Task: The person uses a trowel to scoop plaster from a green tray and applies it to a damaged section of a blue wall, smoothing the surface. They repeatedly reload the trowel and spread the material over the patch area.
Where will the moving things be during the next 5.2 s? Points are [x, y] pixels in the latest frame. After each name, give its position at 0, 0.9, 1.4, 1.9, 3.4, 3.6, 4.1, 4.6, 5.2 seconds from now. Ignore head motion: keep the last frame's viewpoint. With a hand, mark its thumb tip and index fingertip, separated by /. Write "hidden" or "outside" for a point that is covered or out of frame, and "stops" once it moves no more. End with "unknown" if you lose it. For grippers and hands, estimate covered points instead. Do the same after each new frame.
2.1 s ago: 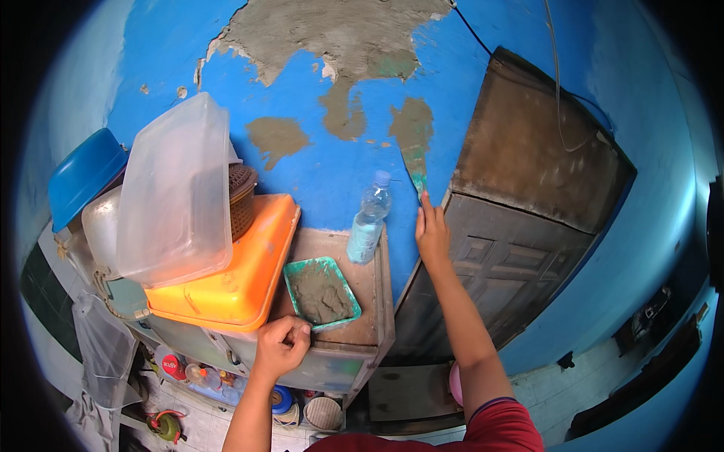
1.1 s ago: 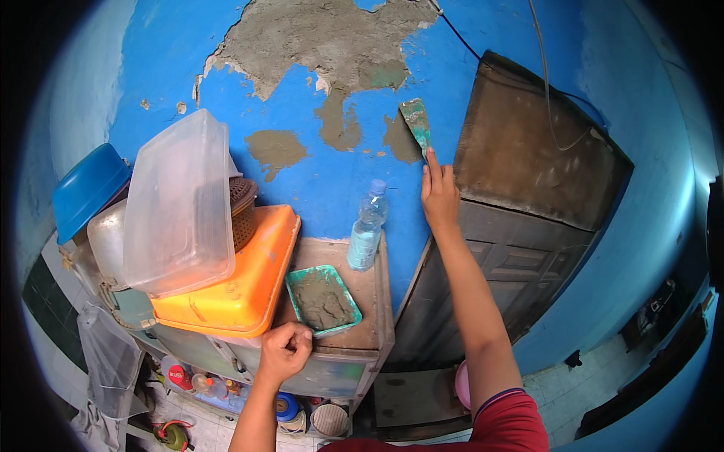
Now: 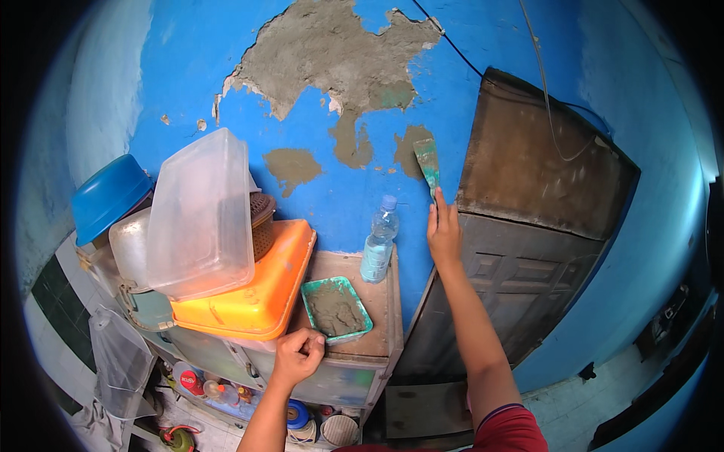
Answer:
green putty trowel with black handle: [431, 175] [383, 319] [366, 313] [361, 313] [353, 302] [350, 297] [342, 302] [352, 308] [358, 302]
left hand: [321, 337]/[318, 342] [326, 352]/[322, 346] [331, 344]/[324, 334] [329, 344]/[323, 335] [323, 343]/[319, 337] stops
right hand: [432, 212]/[437, 192] [404, 323]/[401, 312] [379, 316]/[379, 309] [375, 313]/[377, 306] [364, 304]/[366, 299] [361, 301]/[363, 296] [354, 305]/[357, 301] [365, 311]/[367, 307] [372, 308]/[372, 302]

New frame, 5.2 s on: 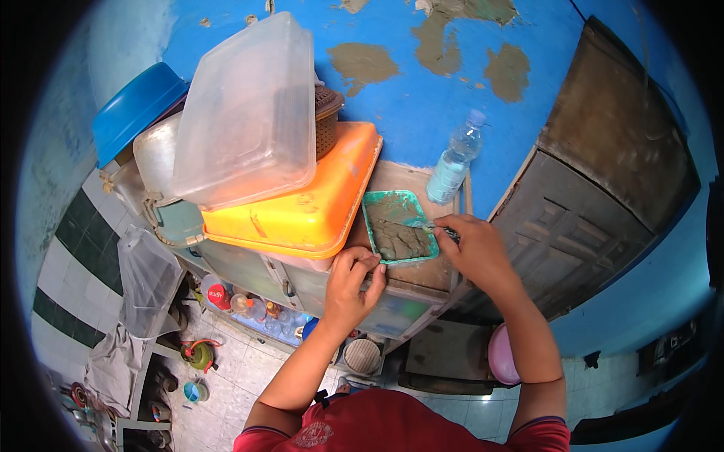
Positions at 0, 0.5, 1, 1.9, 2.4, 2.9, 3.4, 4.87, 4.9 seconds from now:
green putty trowel with black handle: [424, 224] [438, 222] [432, 231] [427, 231] [426, 233] [432, 231] [440, 229] [515, 29] [514, 29]
right hand: [439, 234]/[439, 227] [460, 228]/[460, 225] [449, 236]/[450, 232] [442, 242]/[443, 233] [440, 243]/[439, 232] [449, 243]/[449, 229] [457, 245]/[459, 229] [537, 52]/[528, 53] [536, 51]/[527, 53]

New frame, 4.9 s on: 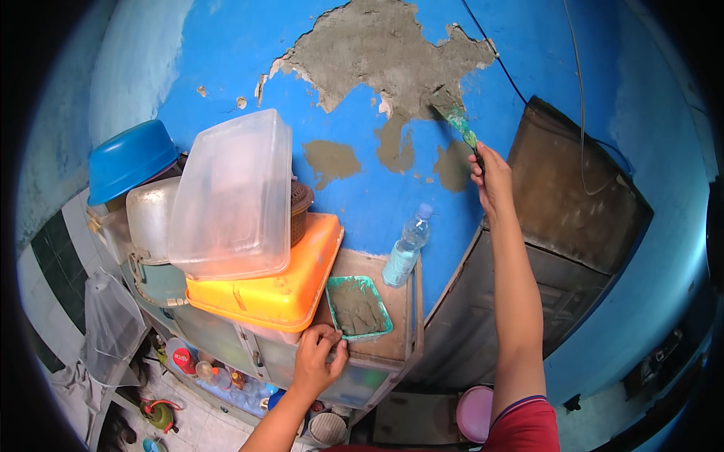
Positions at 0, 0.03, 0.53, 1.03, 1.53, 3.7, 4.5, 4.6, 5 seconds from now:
green putty trowel with black handle: [462, 124] [461, 124] [469, 137] [472, 134] [464, 132] [459, 120] [401, 316] [400, 319] [388, 320]
right hand: [479, 144]/[472, 144] [478, 142]/[472, 144] [484, 156]/[478, 161] [486, 155]/[479, 159] [479, 154]/[471, 160] [474, 145]/[464, 150] [425, 322]/[424, 313] [422, 324]/[421, 315] [404, 325]/[404, 317]

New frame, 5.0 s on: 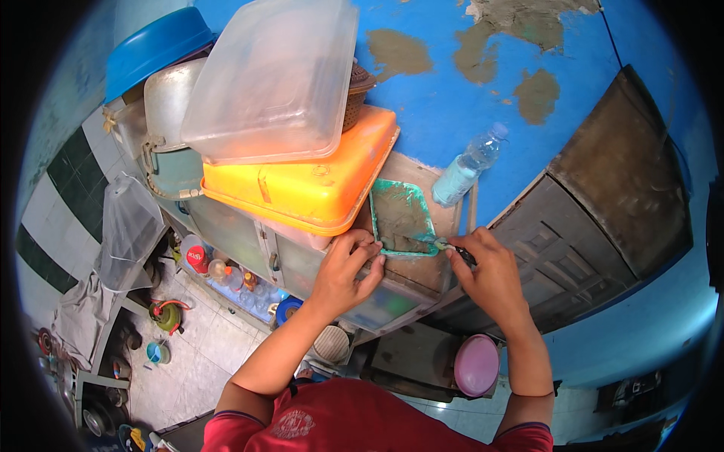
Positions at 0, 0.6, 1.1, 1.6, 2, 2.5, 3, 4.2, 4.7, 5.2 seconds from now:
green putty trowel with black handle: [436, 243] [429, 242] [434, 233] [433, 234] [444, 224] [448, 224] [500, 158] [526, 55] [519, 54] [536, 41]
right hand: [452, 253]/[454, 244] [448, 262]/[449, 247] [452, 248]/[454, 237] [452, 246]/[454, 234] [468, 244]/[471, 232] [471, 247]/[474, 232] [522, 187]/[520, 180] [542, 71]/[533, 73] [537, 76]/[529, 78] [553, 67]/[541, 69]

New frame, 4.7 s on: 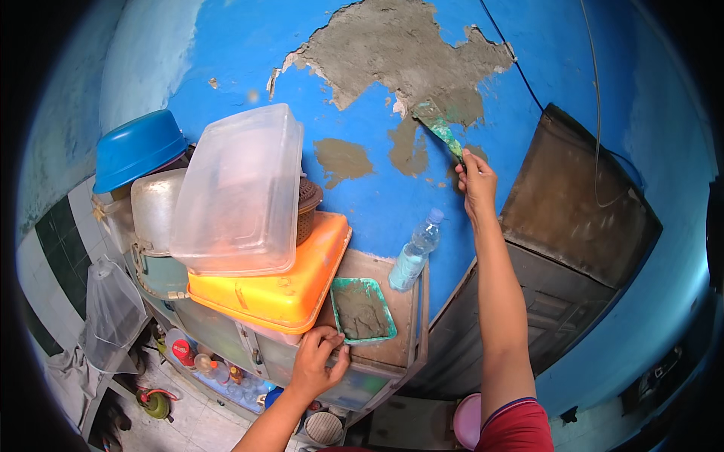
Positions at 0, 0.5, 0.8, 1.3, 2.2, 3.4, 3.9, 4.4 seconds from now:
green putty trowel with black handle: [446, 134] [459, 117] [467, 138] [469, 144] [442, 140] [466, 170] [402, 327] [390, 328]
right hand: [463, 151]/[458, 154] [477, 137]/[468, 141] [485, 164]/[477, 166] [486, 167]/[480, 171] [462, 158]/[456, 163] [487, 196]/[480, 195] [423, 335]/[422, 324] [407, 336]/[406, 327]

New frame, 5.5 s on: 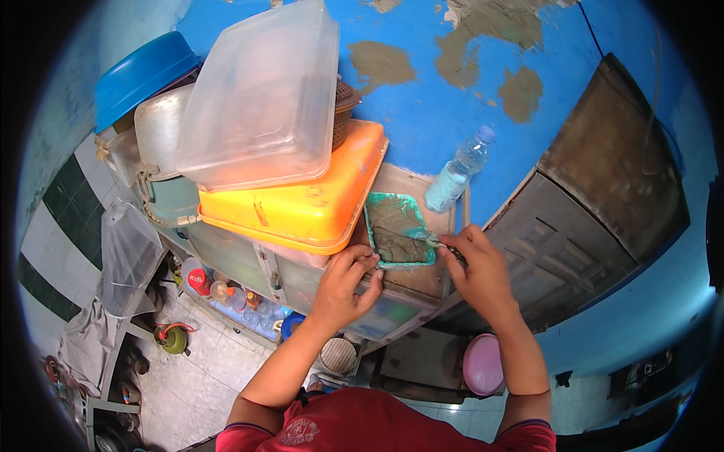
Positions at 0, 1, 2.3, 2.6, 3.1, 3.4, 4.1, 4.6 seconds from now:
green putty trowel with black handle: [428, 238] [460, 214] [526, 42] [532, 54] [538, 41] [547, 64] [549, 59] [539, 69]
right hand: [445, 252]/[445, 240] [486, 239]/[487, 227] [548, 66]/[537, 67] [551, 76]/[543, 78] [559, 67]/[549, 69] [569, 93]/[561, 95] [569, 90]/[558, 90] [558, 99]/[547, 96]

